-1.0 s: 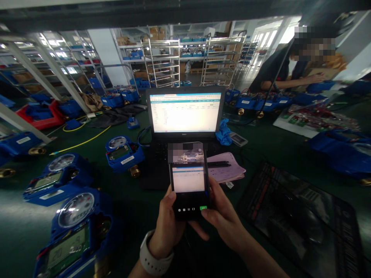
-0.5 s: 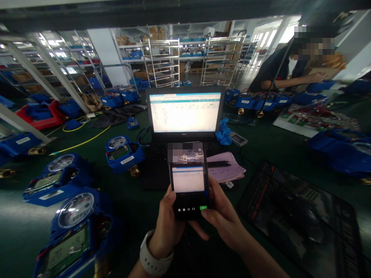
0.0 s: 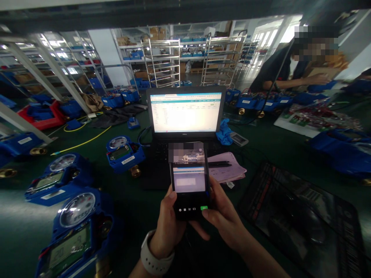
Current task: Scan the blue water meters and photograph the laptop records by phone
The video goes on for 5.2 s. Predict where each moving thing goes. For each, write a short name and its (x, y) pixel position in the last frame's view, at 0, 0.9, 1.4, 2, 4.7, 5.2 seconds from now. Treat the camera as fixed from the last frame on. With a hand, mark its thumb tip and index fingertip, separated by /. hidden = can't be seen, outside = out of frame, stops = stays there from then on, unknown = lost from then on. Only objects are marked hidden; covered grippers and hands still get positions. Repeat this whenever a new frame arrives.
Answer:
smartphone: (190, 181) (190, 181) (190, 181) (190, 181) (200, 182) (198, 186)
left hand: (178, 189)/(192, 180) (177, 189)/(188, 178) (177, 189)/(182, 173) (177, 188)/(182, 173) (181, 193)/(195, 173) (183, 197)/(198, 188)
right hand: (202, 210)/(202, 174) (200, 209)/(202, 174) (200, 207)/(198, 173) (201, 206)/(199, 173) (211, 199)/(209, 178) (208, 199)/(204, 180)

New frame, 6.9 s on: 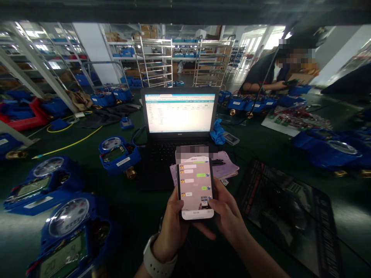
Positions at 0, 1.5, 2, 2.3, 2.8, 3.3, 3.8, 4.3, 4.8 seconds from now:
right hand: (206, 200)/(199, 177) (203, 205)/(200, 177) (205, 195)/(201, 178) (203, 202)/(201, 178) (206, 203)/(200, 177) (203, 194)/(200, 177) (204, 204)/(200, 177) (204, 207)/(200, 178) (204, 207)/(198, 178)

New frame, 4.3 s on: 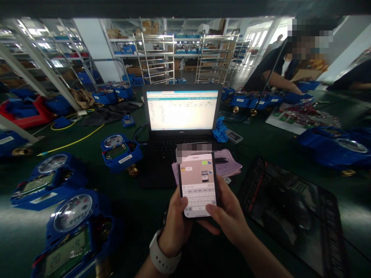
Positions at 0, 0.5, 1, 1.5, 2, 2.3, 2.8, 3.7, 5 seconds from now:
smartphone: (197, 181) (195, 182) (198, 181) (199, 182) (198, 183) (198, 182) (197, 182) (194, 180) (190, 186)
left hand: (187, 195)/(196, 185) (187, 196)/(196, 186) (191, 198)/(198, 185) (193, 200)/(197, 185) (189, 197)/(199, 186) (188, 193)/(198, 187) (190, 199)/(198, 186) (181, 191)/(196, 186) (169, 181)/(182, 175)
right hand: (206, 205)/(202, 176) (206, 205)/(201, 176) (206, 197)/(203, 176) (202, 195)/(205, 175) (206, 201)/(204, 177) (206, 203)/(204, 178) (207, 198)/(203, 175) (208, 207)/(199, 173) (197, 224)/(190, 171)

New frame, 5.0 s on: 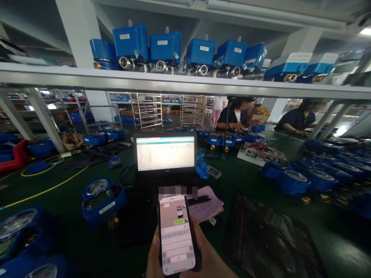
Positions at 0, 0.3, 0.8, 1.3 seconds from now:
right hand: outside/(174, 215) outside/(175, 214) (185, 277)/(177, 214) (183, 275)/(179, 213)

